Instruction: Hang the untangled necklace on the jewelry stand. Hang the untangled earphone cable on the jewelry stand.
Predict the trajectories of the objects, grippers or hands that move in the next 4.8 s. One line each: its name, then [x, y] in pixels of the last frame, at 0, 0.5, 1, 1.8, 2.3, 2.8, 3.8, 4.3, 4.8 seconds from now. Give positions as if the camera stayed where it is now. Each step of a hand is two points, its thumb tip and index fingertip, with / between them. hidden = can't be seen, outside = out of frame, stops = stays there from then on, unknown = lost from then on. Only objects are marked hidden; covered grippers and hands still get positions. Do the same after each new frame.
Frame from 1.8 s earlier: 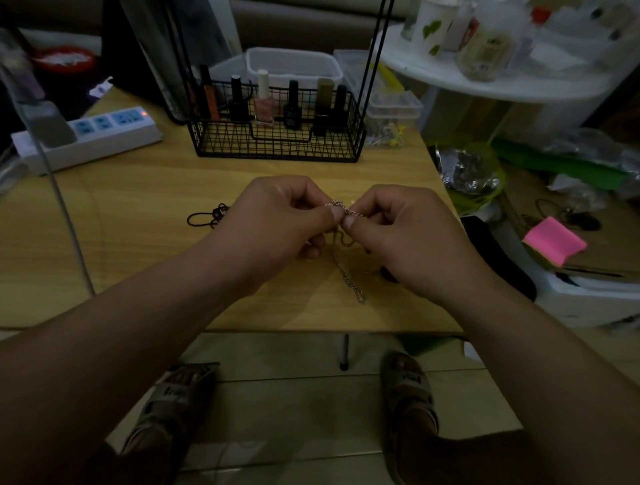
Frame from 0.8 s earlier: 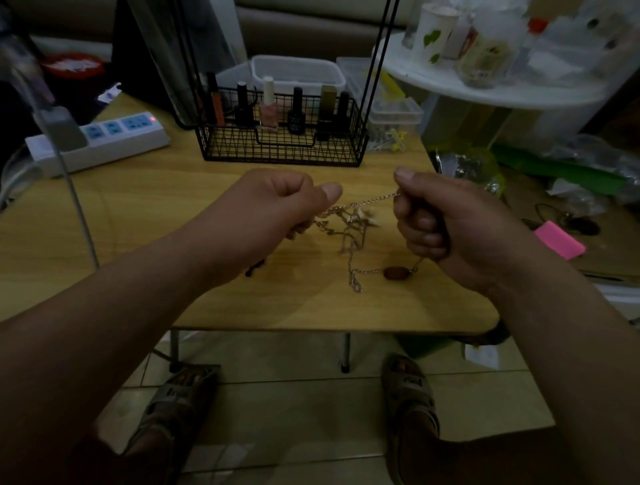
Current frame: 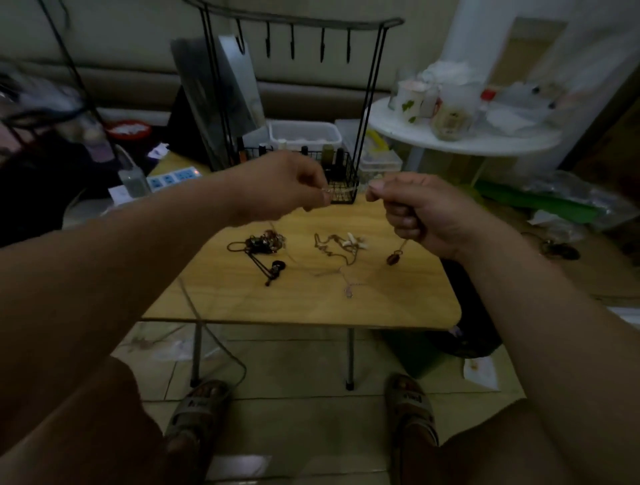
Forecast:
silver chain necklace with brown oval pendant: [345, 272] [344, 232] [387, 111] [317, 126] [305, 184] [297, 211] [293, 208] stops
gold chain necklace with white starfish pendant: [345, 245] [345, 245] [345, 245] [345, 245] [345, 245] [345, 245] [335, 248] [342, 241] [348, 220]
left hand: [330, 198]/[328, 203] [362, 28]/[350, 62] outside/[285, 26] outside [241, 142]/[245, 150] [227, 207]/[223, 210] [302, 249]/[311, 246] [331, 247]/[339, 229] [337, 230]/[337, 236]
right hand: [374, 188]/[371, 200] [352, 52]/[348, 73] [404, 55]/[393, 77] [343, 188]/[344, 218] [367, 202]/[362, 209] [369, 218]/[360, 212] [344, 242]/[340, 240] [343, 255]/[347, 247] [360, 223]/[360, 236]

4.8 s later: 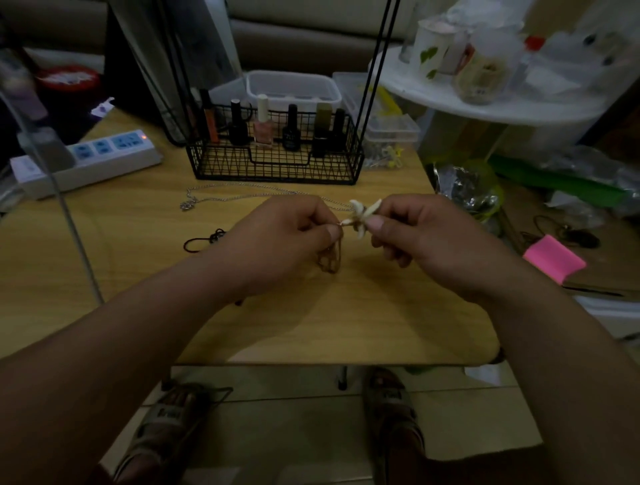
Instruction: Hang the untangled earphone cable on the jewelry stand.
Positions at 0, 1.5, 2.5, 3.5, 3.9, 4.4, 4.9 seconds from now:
gold chain necklace with white starfish pendant: [354, 220] [360, 228] [419, 174] [386, 195] [385, 196] [366, 256] [357, 236]
left hand: [336, 229]/[336, 238] [351, 232]/[344, 244] [347, 245]/[369, 244] [342, 239]/[343, 225] [362, 244]/[361, 246] [356, 256]/[354, 256] [346, 232]/[348, 234]
right hand: [369, 220]/[369, 239] [361, 220]/[368, 240] [436, 163]/[417, 169] [404, 177]/[382, 187] [403, 183]/[382, 192] [384, 248]/[378, 226] [366, 239]/[360, 238]

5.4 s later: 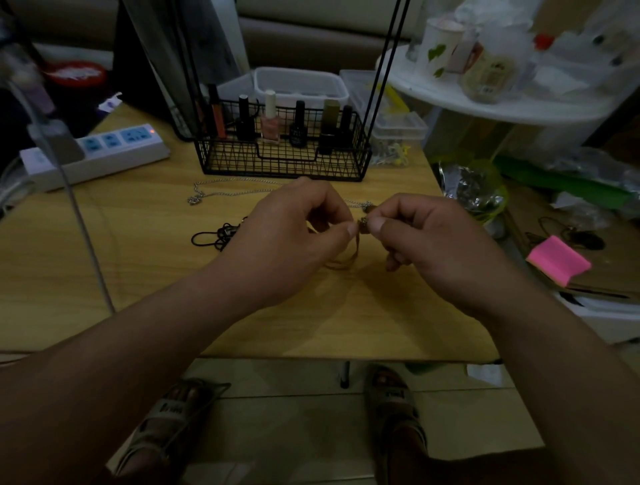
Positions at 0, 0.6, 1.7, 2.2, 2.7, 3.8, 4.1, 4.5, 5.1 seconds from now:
gold chain necklace with white starfish pendant: [358, 240] [352, 249] [352, 263] [361, 271] [385, 272] [358, 253] [358, 252] [358, 251] [366, 255]
left hand: [354, 230]/[349, 229] [351, 228]/[354, 235] [345, 222]/[348, 228] [348, 221]/[347, 220] [352, 224]/[358, 233] [356, 229]/[355, 229] [351, 221]/[353, 227] [347, 218]/[351, 228] [349, 225]/[353, 233]
right hand: [371, 221]/[365, 231] [363, 230]/[360, 234] [356, 237]/[359, 231] [371, 227]/[374, 215] [386, 225]/[371, 215] [369, 227]/[359, 228] [368, 227]/[355, 227] [369, 228]/[365, 222] [375, 227]/[370, 232]

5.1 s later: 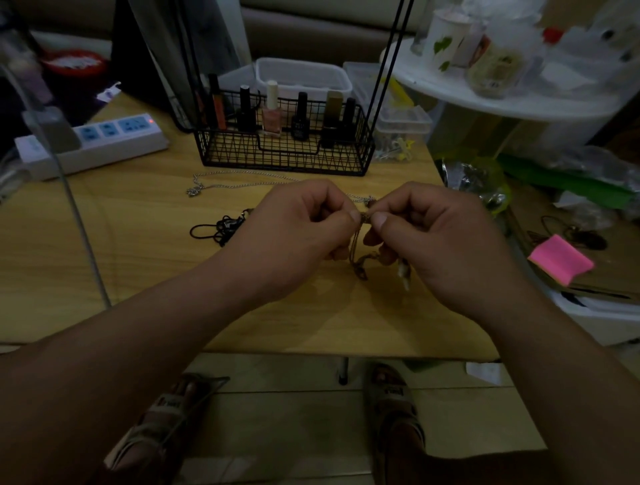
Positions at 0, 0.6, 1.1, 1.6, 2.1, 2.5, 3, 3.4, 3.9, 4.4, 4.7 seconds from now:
gold chain necklace with white starfish pendant: [368, 250] [380, 270] [356, 254] [356, 260] [357, 265] [366, 267] [358, 263] [367, 266] [384, 292] [367, 275] [367, 299]
left hand: [352, 219]/[355, 227] [348, 220]/[349, 225] [351, 222]/[347, 224] [348, 228]/[347, 228] [355, 242]/[345, 243] [344, 235]/[342, 240] [345, 250]/[346, 253] [361, 257]/[351, 264] [352, 249]/[352, 255] [347, 238]/[352, 242] [348, 239]/[352, 245]
right hand: [378, 221]/[373, 226] [367, 228]/[362, 229] [363, 224]/[360, 227] [362, 232]/[357, 238] [354, 246]/[356, 242] [364, 235]/[362, 239] [366, 241]/[359, 245] [361, 265]/[355, 254] [362, 262]/[364, 253] [384, 224]/[370, 237] [362, 249]/[359, 253]

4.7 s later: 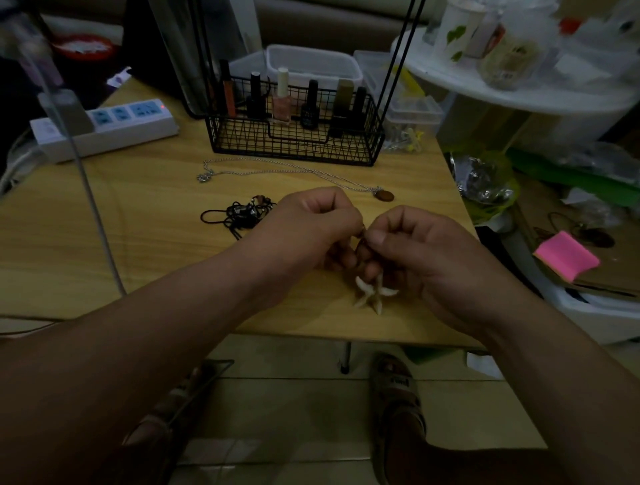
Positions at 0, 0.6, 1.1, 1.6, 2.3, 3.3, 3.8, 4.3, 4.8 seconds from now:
gold chain necklace with white starfish pendant: [375, 285] [382, 276] [369, 264] [385, 240] [377, 254] [413, 208] [386, 219] [400, 212] [361, 247]
left hand: [357, 226]/[361, 232] [356, 228]/[360, 232] [360, 226]/[362, 229] [353, 220]/[353, 227] [349, 217]/[346, 221] [362, 218]/[363, 226] [357, 187]/[377, 204] [371, 241]/[393, 223] [360, 228]/[366, 239]
right hand: [371, 236]/[368, 240] [370, 240]/[370, 232] [374, 219]/[371, 215] [408, 192]/[400, 207] [409, 239]/[408, 219] outside/[475, 35] outside outside [410, 160]/[398, 141]

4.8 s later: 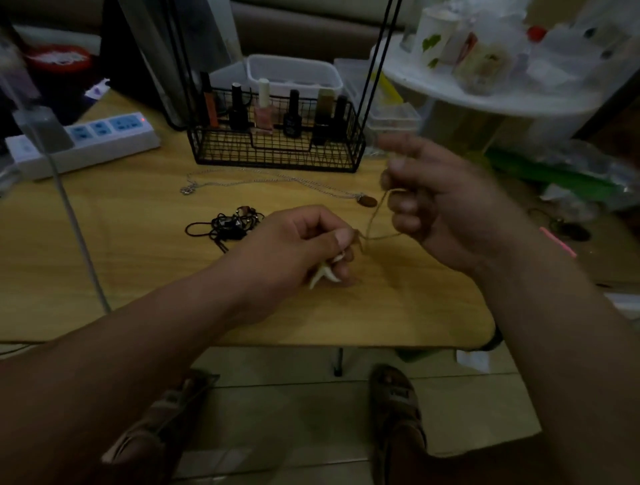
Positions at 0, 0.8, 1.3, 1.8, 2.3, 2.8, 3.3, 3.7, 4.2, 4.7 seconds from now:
gold chain necklace with white starfish pendant: [345, 255] [331, 265] [342, 266] [337, 255] [370, 219] [363, 229] [334, 244] [328, 254] [356, 258] [354, 249]
left hand: [343, 236]/[349, 247] [336, 224]/[338, 233] [344, 240]/[341, 244] [327, 249]/[328, 243] [343, 238]/[362, 236] [348, 240]/[343, 244] [345, 230]/[355, 235] [346, 233]/[344, 231] [339, 241]/[337, 244] [344, 245]/[353, 235]
right hand: [389, 169]/[376, 151] [344, 235]/[345, 237] [352, 232]/[348, 237] [387, 209]/[376, 216] [400, 187]/[400, 191] [391, 185]/[386, 192] [382, 214]/[369, 209] [354, 237]/[356, 231] [352, 238]/[352, 244] [377, 221]/[369, 231]

